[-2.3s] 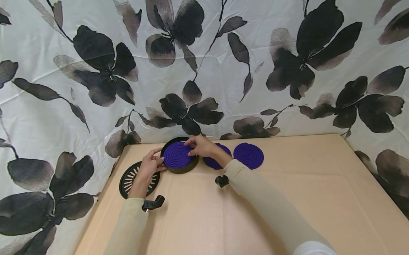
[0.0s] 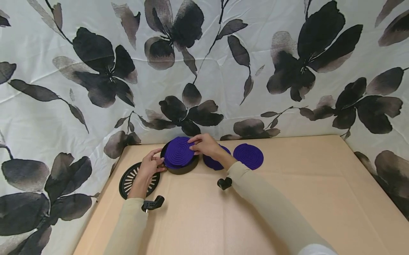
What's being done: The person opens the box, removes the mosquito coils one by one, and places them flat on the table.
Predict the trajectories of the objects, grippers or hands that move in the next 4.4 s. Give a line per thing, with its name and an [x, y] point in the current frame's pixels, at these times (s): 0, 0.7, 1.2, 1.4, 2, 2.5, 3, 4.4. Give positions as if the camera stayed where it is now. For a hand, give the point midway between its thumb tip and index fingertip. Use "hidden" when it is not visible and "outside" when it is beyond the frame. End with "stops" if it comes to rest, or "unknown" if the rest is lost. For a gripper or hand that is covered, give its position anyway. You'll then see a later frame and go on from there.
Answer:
purple mosquito coil: [180, 151] [194, 152] [203, 153] [209, 152] [233, 147] [249, 152] [264, 156] [283, 164]
right hand: [187, 147] [203, 146] [214, 147] [220, 146] [242, 142] [261, 147] [277, 151] [296, 159]

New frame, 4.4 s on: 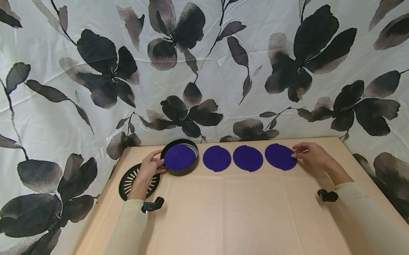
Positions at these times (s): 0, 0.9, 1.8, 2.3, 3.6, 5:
right hand: [292, 152] [261, 140] [229, 140] [212, 142] [185, 151] [180, 151]

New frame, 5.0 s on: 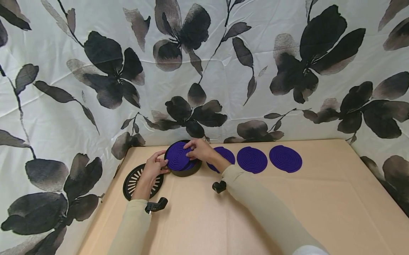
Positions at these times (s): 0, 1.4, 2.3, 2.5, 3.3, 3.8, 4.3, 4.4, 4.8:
purple mosquito coil: [180, 156] [207, 149] [244, 146] [252, 147] [280, 149] [294, 151] [308, 153] [311, 154] [318, 156]
right hand: [184, 153] [216, 144] [254, 141] [262, 141] [292, 144] [305, 146] [319, 146] [321, 147] [327, 149]

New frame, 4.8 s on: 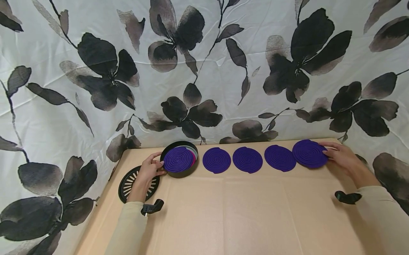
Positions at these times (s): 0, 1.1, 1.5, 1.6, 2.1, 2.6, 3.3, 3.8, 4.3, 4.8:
right hand: [319, 147] [322, 149] [320, 147] [315, 145] [296, 139] [271, 133] [238, 135] [214, 142] [195, 149] [183, 152]

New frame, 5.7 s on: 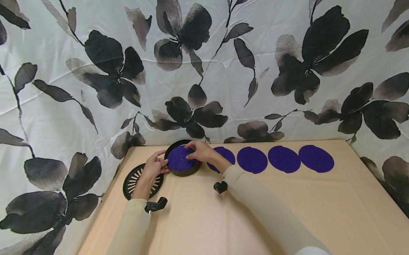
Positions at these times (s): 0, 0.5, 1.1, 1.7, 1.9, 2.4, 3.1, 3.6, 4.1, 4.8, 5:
purple mosquito coil: [182, 158] [182, 157] [180, 156] [183, 154] [187, 153] [196, 156] [212, 171] [220, 189] stops
right hand: [184, 153] [185, 150] [185, 153] [191, 149] [194, 148] [205, 151] [221, 165] [229, 183] [229, 188] [232, 178] [229, 177]

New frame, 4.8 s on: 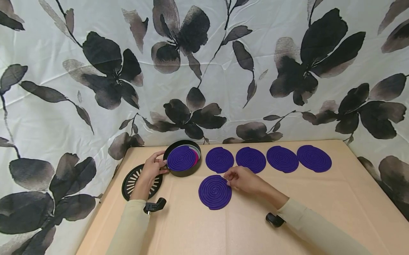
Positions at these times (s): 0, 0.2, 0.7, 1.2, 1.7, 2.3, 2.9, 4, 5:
purple mosquito coil: [181, 159] [181, 159] [181, 159] [181, 159] [181, 159] [181, 160] [180, 161] [183, 158] [201, 159]
right hand: [226, 182] [223, 180] [213, 173] [199, 163] [193, 156] [185, 156] [183, 154] [185, 155] [206, 153]

